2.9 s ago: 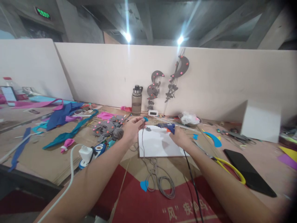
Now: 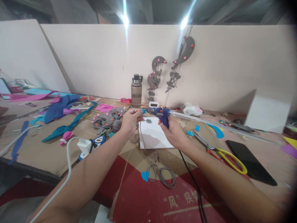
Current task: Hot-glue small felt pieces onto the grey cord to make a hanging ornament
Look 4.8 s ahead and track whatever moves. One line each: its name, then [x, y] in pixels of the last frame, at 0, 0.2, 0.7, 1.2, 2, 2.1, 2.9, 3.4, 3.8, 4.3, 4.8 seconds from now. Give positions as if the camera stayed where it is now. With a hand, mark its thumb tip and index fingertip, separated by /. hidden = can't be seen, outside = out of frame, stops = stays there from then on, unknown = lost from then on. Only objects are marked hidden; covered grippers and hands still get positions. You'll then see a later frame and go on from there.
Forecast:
small blue felt piece: [143, 111] [143, 111] [143, 110] [146, 112] [157, 120] [157, 120] [157, 120] [158, 121] [158, 122] [159, 123] [155, 120]
left hand: [144, 111]/[141, 112] [144, 111]/[141, 111] [142, 110]/[140, 111] [144, 112]/[144, 112] [155, 120]/[155, 118] [157, 120]/[156, 117] [156, 118]/[155, 119] [156, 119]/[156, 120] [157, 120]/[156, 121] [160, 122]/[159, 123] [155, 118]/[153, 119]
right hand: [161, 123]/[160, 118] [161, 123]/[160, 118] [161, 124]/[160, 117] [167, 125]/[167, 126] [158, 120]/[160, 121] [160, 120]/[160, 122] [160, 120]/[161, 123] [161, 120]/[162, 120] [161, 121]/[160, 122] stops

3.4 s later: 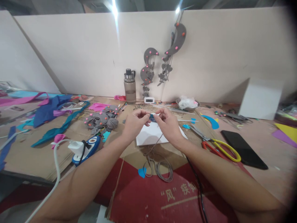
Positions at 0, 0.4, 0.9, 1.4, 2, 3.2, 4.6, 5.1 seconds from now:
small blue felt piece: [152, 116] [152, 117] [153, 119] [149, 116] [151, 117] [153, 117] [148, 112] [144, 107]
left hand: [150, 115]/[150, 116] [151, 116]/[151, 117] [154, 117]/[154, 118] [149, 113]/[147, 115] [150, 114]/[149, 116] [154, 116]/[152, 118] [147, 111]/[146, 113] [144, 107]/[143, 109]
right hand: [155, 116]/[156, 115] [155, 116]/[154, 117] [155, 117]/[154, 119] [153, 118]/[153, 118] [154, 116]/[152, 117] [156, 115]/[156, 118] [151, 120]/[149, 125] [162, 125]/[168, 125]

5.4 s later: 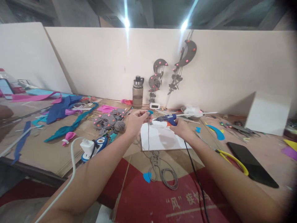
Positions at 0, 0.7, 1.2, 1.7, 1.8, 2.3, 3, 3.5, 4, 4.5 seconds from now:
right hand: [171, 127]/[173, 124] [165, 122]/[164, 121] [163, 126]/[163, 123] stops

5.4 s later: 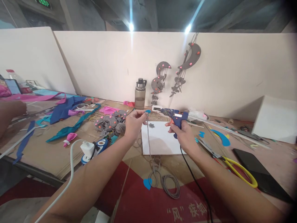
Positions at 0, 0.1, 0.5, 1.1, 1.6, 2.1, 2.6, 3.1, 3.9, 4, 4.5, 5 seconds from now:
blue hot glue gun: [175, 117] [175, 121] [173, 129] [178, 134] stops
grey cord: [155, 166] [156, 166] [157, 167] [159, 168] [160, 168] [161, 169] [161, 169] [161, 169] [159, 170] [159, 170] [158, 168] [158, 166]
small blue felt piece: [148, 111] [150, 113] [154, 116] [159, 122] [161, 123] [160, 124] [161, 125] [161, 125] [160, 132] [159, 135] stops
left hand: [148, 113]/[147, 114] [149, 115]/[148, 115] [154, 118]/[152, 118] [157, 123]/[157, 122] [162, 123]/[160, 122] [161, 121]/[159, 123] [161, 122]/[159, 123] [161, 124]/[159, 125] [153, 120]/[149, 129] [155, 122]/[152, 131] [150, 132]/[153, 130] [151, 128]/[153, 126]
right hand: [172, 124]/[171, 124] [172, 127]/[172, 131] [174, 129]/[179, 137] [159, 125]/[162, 124] [164, 124]/[164, 125] [164, 125]/[165, 126] [165, 125]/[166, 122] [164, 125]/[162, 126] [162, 131]/[163, 133] [161, 133]/[162, 134] [161, 134]/[161, 135] [160, 135]/[159, 135]

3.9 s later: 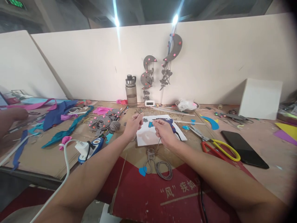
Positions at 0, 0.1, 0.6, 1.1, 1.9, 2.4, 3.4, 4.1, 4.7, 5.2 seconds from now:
left hand: [143, 114]/[141, 122] [145, 116]/[144, 125] [143, 126]/[146, 124] [143, 122]/[146, 120] [147, 121]/[147, 127] [152, 127]/[150, 131] [151, 126]/[152, 127] [153, 126]/[152, 127] [152, 123]/[151, 124] [154, 124]/[153, 125]

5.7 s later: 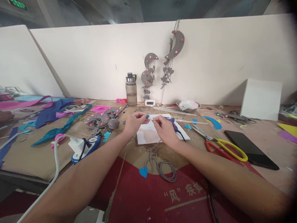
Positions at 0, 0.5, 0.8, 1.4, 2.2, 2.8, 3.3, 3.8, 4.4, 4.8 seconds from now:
blue hot glue gun: [172, 123] [168, 122] [167, 121] [166, 105] [161, 118] [161, 118] [161, 118] [161, 119] [165, 118] [167, 117]
small blue felt piece: [148, 116] [147, 115] [151, 123] [148, 120] [143, 116] [144, 116] [144, 116] [145, 116] [144, 116] [147, 117]
left hand: [148, 115]/[147, 117] [147, 113]/[146, 115] [151, 120]/[150, 122] [148, 118]/[147, 120] [143, 115]/[142, 116] [144, 115]/[143, 116] [145, 116]/[144, 117] [145, 116]/[144, 116] [144, 115]/[143, 116] [146, 117]/[146, 118]
right hand: [155, 122]/[153, 123] [173, 121]/[176, 120] [170, 127]/[174, 128] [163, 116]/[164, 111] [158, 124]/[158, 123] stops

